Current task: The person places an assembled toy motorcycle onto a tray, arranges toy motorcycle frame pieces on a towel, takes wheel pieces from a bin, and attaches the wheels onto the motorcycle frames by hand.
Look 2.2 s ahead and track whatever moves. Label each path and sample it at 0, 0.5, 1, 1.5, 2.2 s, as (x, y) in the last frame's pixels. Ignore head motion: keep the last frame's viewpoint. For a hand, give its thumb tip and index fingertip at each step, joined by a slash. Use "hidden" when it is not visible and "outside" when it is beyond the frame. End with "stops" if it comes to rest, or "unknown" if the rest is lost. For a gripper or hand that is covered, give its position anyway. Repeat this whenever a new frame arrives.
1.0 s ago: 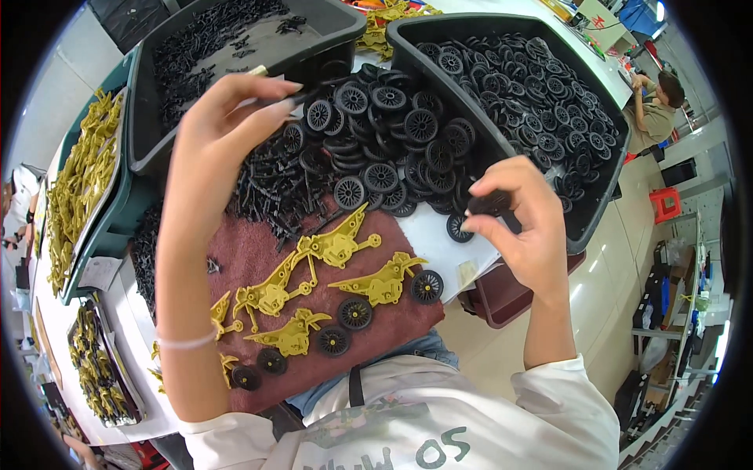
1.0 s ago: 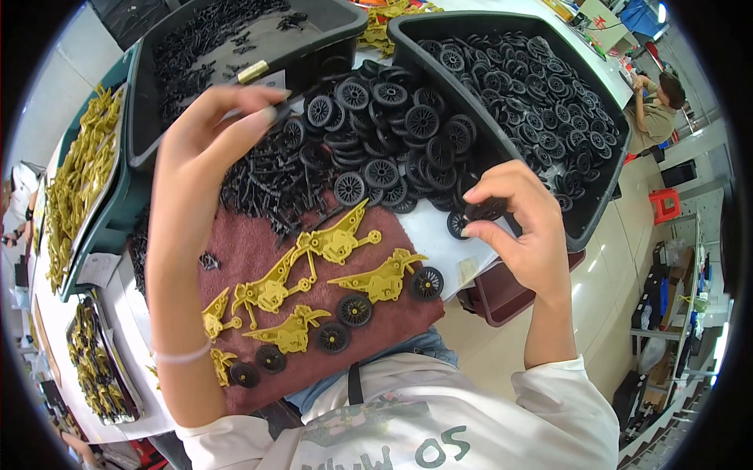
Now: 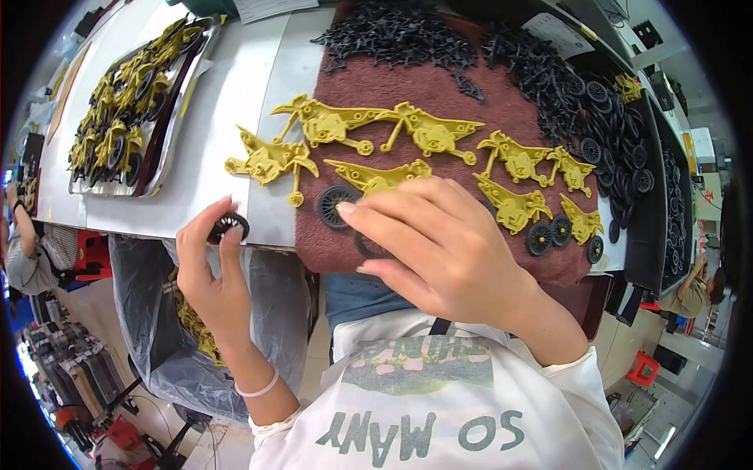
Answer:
black spoked toy wheel: (228, 228) (222, 226) (222, 207) stops
black spoked toy wheel: (373, 243) (292, 205) (291, 214) (294, 200) (294, 200)
yellow toy motorcycle frame: (269, 161) (258, 165) (253, 182) stops
left hand: (230, 231)/(224, 203) (243, 227)/(222, 204) (234, 220)/(219, 187) (206, 202)/(193, 177) (322, 67)/(325, 51)
right hand: (380, 267)/(356, 215) (317, 219)/(309, 204) (316, 220)/(290, 204) (352, 213)/(320, 183) (590, 139)/(587, 123)

